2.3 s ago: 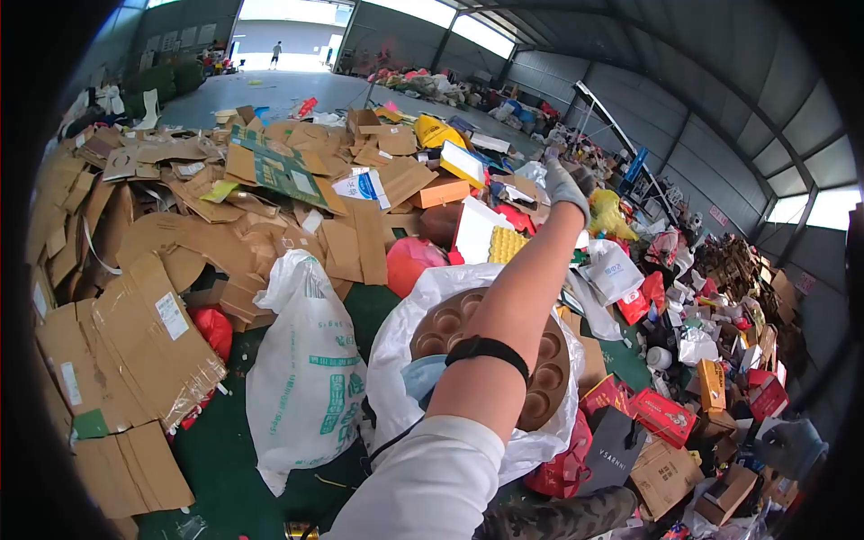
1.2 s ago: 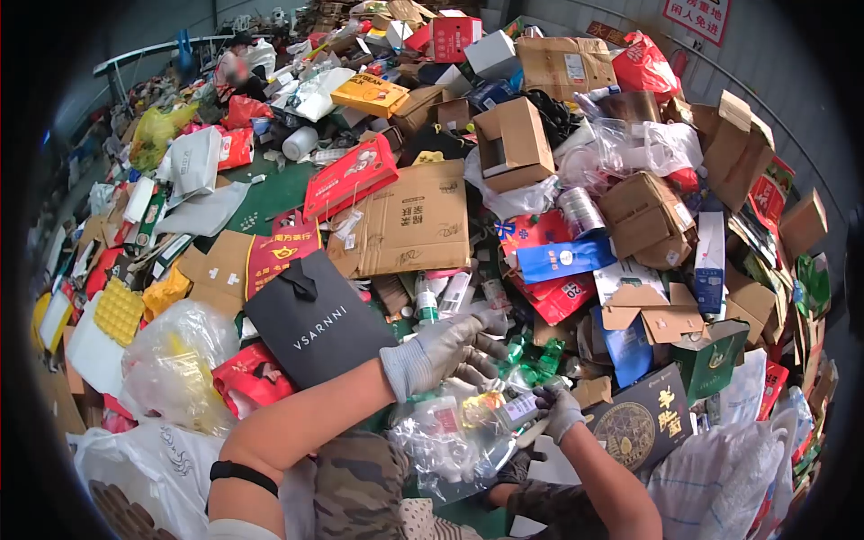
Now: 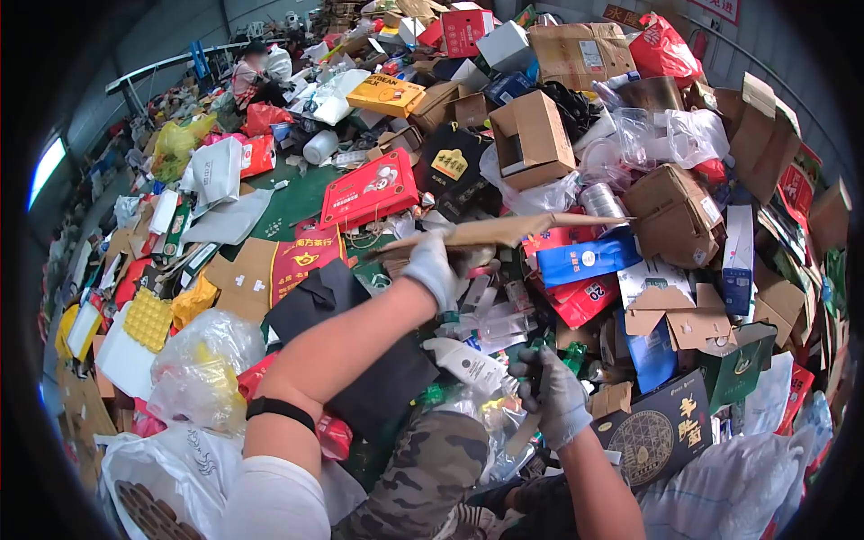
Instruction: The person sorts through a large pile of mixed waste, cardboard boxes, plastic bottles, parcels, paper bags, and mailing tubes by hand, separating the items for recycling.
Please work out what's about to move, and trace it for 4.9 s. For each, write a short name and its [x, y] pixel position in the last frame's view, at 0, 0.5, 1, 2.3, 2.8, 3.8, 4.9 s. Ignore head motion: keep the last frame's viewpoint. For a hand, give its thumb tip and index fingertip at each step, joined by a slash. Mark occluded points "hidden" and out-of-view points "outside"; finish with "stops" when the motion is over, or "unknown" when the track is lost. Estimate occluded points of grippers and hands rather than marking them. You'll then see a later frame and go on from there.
flattened brown cardboard box: [493, 232] [48, 299] hidden hidden hidden hidden hidden
flattened red drink carton: [581, 294] [581, 294] [581, 294] [566, 311] [455, 357] [380, 377] [143, 283]
narrow folded blue paper bag: [587, 256] [587, 256] [587, 256] [574, 269] [500, 297] hidden [454, 341]
red paper bag with blue flowers: [553, 238] [553, 238] [553, 238] [553, 238] [469, 241] [440, 255] [440, 255]
knife with cream handle: [524, 432] [471, 442] [510, 439] [578, 387] [577, 410] [574, 452] [552, 483]
right hand: [545, 347]/[522, 357] [460, 366]/[447, 377] [524, 365]/[509, 373] [583, 332]/[559, 344] [511, 389]/[477, 405] [631, 377]/[610, 377] [605, 395]/[576, 397]

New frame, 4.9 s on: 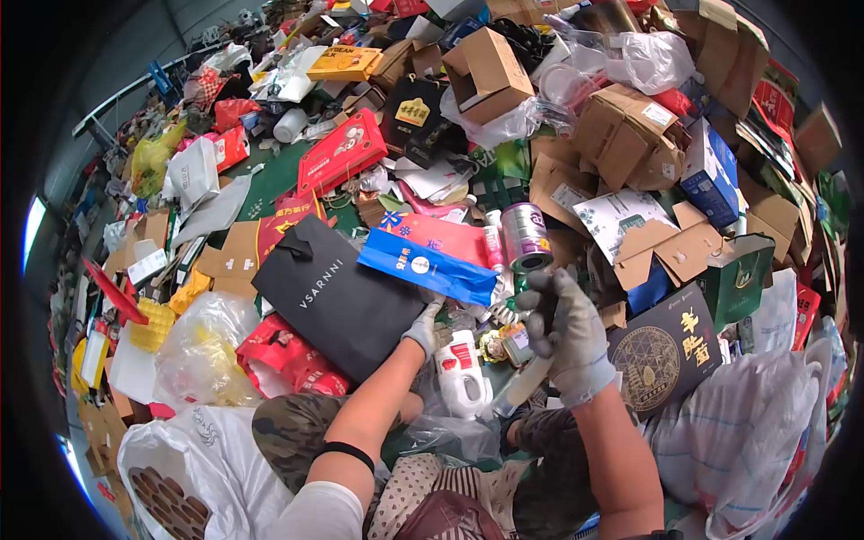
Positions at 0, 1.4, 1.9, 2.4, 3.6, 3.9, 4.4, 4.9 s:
narrow folded blue paper bag: [427, 267] [422, 221] stops
flattened white printed carton with brown flaps: [648, 236] [655, 236] [652, 205] [635, 396] hidden hidden hidden hidden
green paper gift bag: [738, 279] [738, 279] [738, 279] [738, 279] [614, 289] [604, 288] [454, 264] [454, 264]
knife with cream handle: [524, 383] [624, 322] [624, 284] [587, 532] hidden hidden hidden [661, 296]
left hand: [440, 293]/[444, 307] [476, 240]/[490, 243] [473, 216]/[485, 226] [535, 343]/[552, 372] [154, 234]/[165, 225] [414, 238]/[436, 247] [556, 280]/[566, 288] [557, 269]/[560, 283]
right hand: [564, 270]/[534, 280] [641, 265]/[642, 286] [653, 230]/[654, 237] [652, 482]/[643, 464] [657, 405]/[655, 405] [674, 365]/[674, 376] [531, 327]/[534, 314] [633, 276]/[643, 255]

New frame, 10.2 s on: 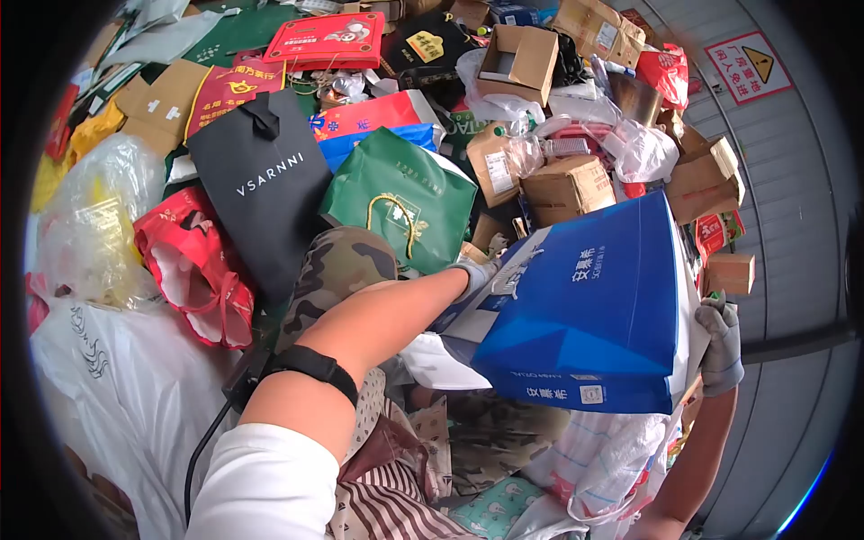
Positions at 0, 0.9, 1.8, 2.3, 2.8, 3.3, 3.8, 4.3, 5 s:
large blue paper gift bag: [581, 308] [707, 295] [616, 336] stops
blue and white yogurt carton: [466, 313] [518, 296] [525, 295] [548, 298] [534, 370] [495, 377] [529, 364] [437, 316] [397, 311]
paper noodle bowl: hidden hidden hidden [541, 273] [470, 276] [404, 272] [311, 120] [313, 88] [313, 88]
left hand: [520, 254]/[499, 269] [478, 252]/[469, 264] [498, 224]/[497, 228] [489, 236]/[487, 239] [494, 278]/[482, 244] [398, 279]/[415, 267] [316, 178]/[298, 163] [379, 156]/[397, 155] [365, 199]/[371, 180]
right hand: [704, 307]/[700, 301] [751, 395]/[746, 378] [439, 284]/[458, 265] [576, 298]/[581, 291] [596, 426]/[614, 414] [553, 418]/[568, 401] [615, 431]/[631, 422] [475, 382]/[480, 361] [460, 398]/[468, 381]

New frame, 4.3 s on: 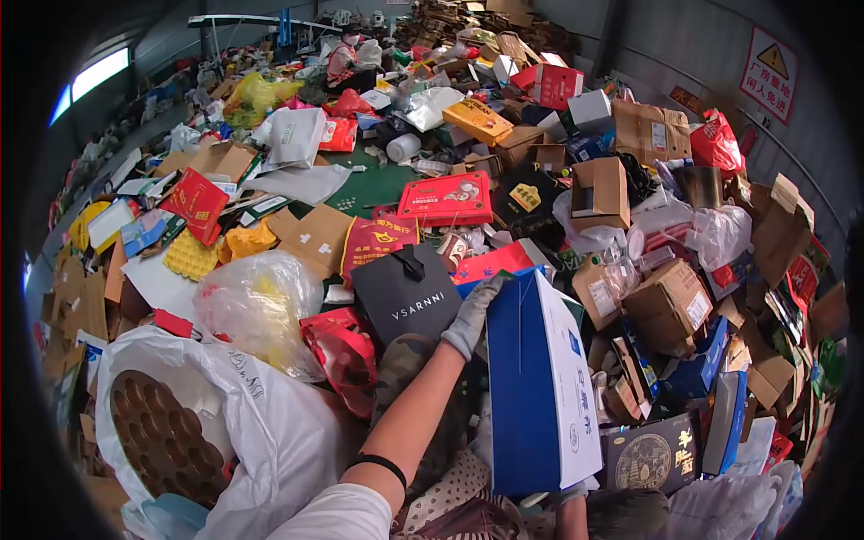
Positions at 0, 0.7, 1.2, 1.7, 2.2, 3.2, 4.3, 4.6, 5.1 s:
blue and white yogurt carton: [540, 385] [513, 387] [521, 431] [546, 438] [527, 436] [547, 445] [554, 446] [574, 448] [573, 437]
knife with cream handle: hidden hidden hidden hidden hidden hidden [581, 477] [618, 481] [621, 486]
left hand: [497, 284]/[509, 283] [492, 315]/[495, 303] [531, 325]/[532, 328] [557, 350]/[560, 350] [539, 363]/[537, 338] [542, 400]/[550, 349] [528, 453]/[521, 428] [531, 494]/[536, 452] [524, 502]/[525, 459]
right hand: [568, 435]/[574, 422] [558, 453]/[566, 442] [591, 397]/[611, 367] [575, 384]/[571, 360] [562, 361]/[558, 354] [565, 366]/[564, 361] [527, 503]/[523, 492] [555, 500]/[558, 489] [557, 499]/[562, 496]

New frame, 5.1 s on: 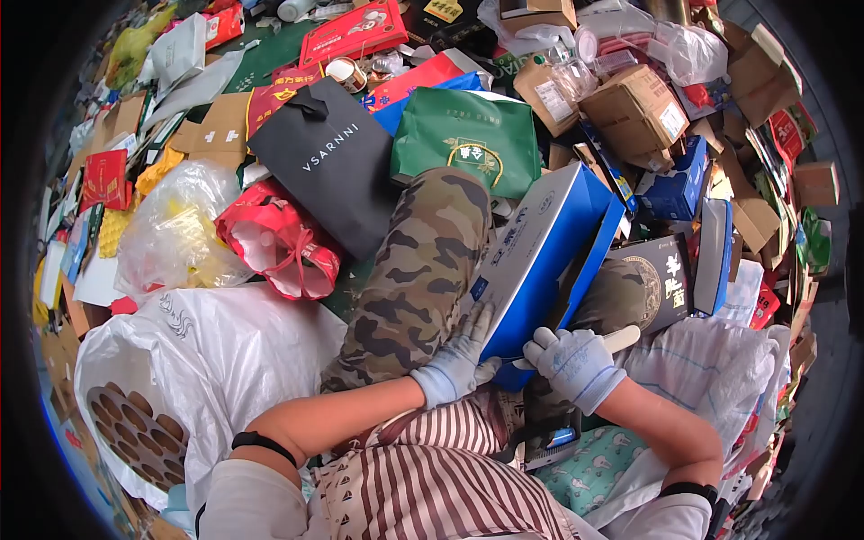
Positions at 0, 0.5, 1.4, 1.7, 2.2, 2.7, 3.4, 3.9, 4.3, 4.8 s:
blue and white yogurt carton: [543, 270] [553, 274] [493, 280] [455, 287] [403, 258] [416, 184] [436, 167] [424, 146] [378, 125] [358, 119]
knife with cream handle: [617, 340] [616, 374] [600, 346] [542, 362] [468, 381] [394, 302] [362, 217] [360, 194] [344, 129] [301, 160]
left hand: [498, 363]/[487, 305] [499, 346]/[477, 304] [496, 336]/[468, 314] [538, 255]/[560, 272] [420, 214]/[427, 216] [330, 137]/[360, 153] [261, 116]/[295, 123] [245, 129]/[277, 120] [245, 93]/[289, 69] [320, 104]/[315, 78]
right hand: [537, 360]/[542, 355] [541, 392]/[537, 384] [528, 392]/[528, 388] [440, 447]/[437, 443] [382, 480]/[384, 470] [344, 443]/[339, 422] [320, 346]/[326, 339] [318, 321]/[315, 313] [340, 288]/[356, 279] [325, 329]/[316, 302]

